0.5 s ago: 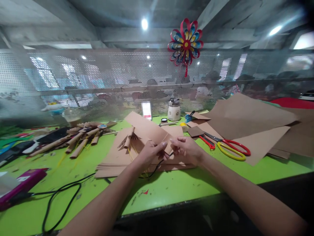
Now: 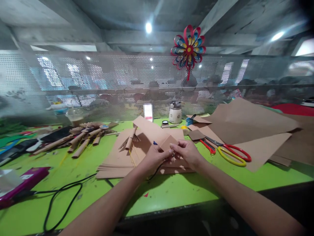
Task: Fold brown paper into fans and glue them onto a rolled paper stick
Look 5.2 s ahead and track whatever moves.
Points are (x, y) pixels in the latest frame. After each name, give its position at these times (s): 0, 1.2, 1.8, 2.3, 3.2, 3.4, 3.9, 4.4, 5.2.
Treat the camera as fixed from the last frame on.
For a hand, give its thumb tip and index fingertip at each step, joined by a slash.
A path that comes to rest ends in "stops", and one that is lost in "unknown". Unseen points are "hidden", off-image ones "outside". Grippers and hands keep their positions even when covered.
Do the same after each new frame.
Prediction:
long brown paper strip: (154, 134) (160, 132) (160, 128) (152, 133) (139, 130) (121, 130) (121, 133) (125, 133) (127, 134)
scissors with red and yellow handles: (226, 150) (226, 150) (226, 150) (226, 150) (223, 149) (218, 153) (198, 171) (166, 176) (160, 177)
left hand: (176, 152)/(176, 157) (173, 153)/(172, 160) (172, 149)/(169, 157) (168, 145)/(167, 152) (158, 135)/(157, 140) (149, 130)/(149, 132) (147, 129)/(146, 130) stops
right hand: (170, 146)/(174, 152) (173, 146)/(174, 151) (174, 141)/(175, 150) (170, 152)/(173, 155) (232, 156)/(221, 143) unknown

